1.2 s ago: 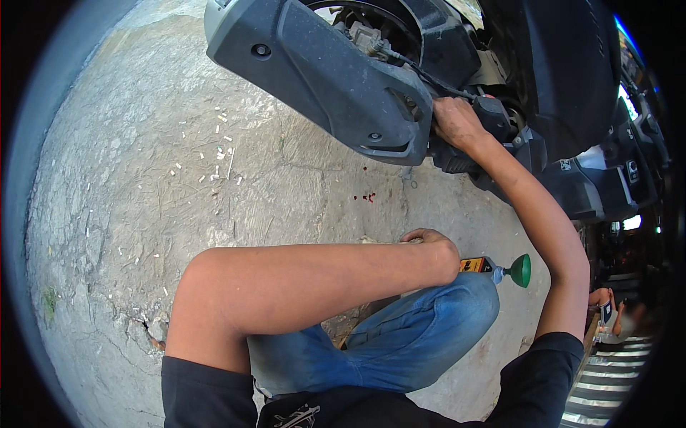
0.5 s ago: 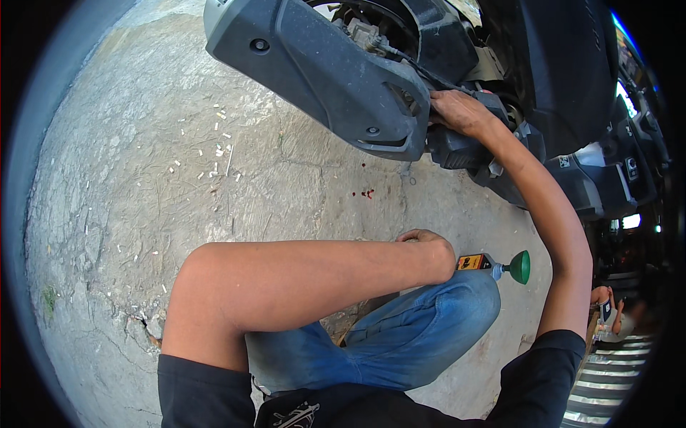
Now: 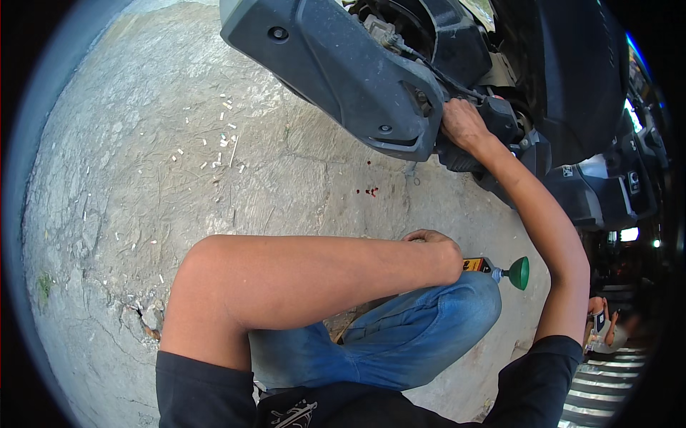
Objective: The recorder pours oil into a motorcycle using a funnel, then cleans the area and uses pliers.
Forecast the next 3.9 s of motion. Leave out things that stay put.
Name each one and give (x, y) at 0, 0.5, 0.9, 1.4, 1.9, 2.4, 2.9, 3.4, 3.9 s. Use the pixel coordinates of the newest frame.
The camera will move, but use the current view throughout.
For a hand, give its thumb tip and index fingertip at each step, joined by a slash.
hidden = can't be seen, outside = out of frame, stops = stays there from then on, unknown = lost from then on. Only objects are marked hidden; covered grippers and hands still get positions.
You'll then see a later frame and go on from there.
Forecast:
left hand: (409, 282)/(415, 273) (406, 284)/(411, 274) (403, 285)/(409, 274) (404, 281)/(409, 273) (401, 278)/(403, 271) (401, 280)/(406, 273) (391, 275)/(396, 269) (379, 239)/(389, 236) (368, 226)/(363, 221)
right hand: (441, 117)/(438, 111) (444, 120)/(434, 105) (442, 114)/(436, 107) (440, 110)/(447, 110) (434, 112)/(438, 112) (439, 123)/(439, 112) (431, 127)/(436, 110) (444, 142)/(453, 138) (418, 278)/(433, 265)

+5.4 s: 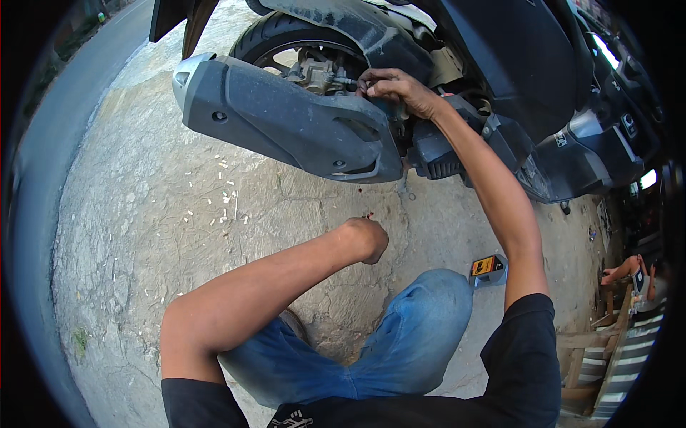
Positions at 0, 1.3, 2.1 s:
right hand: (370, 91)/(358, 91) (371, 67)/(381, 86) (372, 80)/(368, 90)

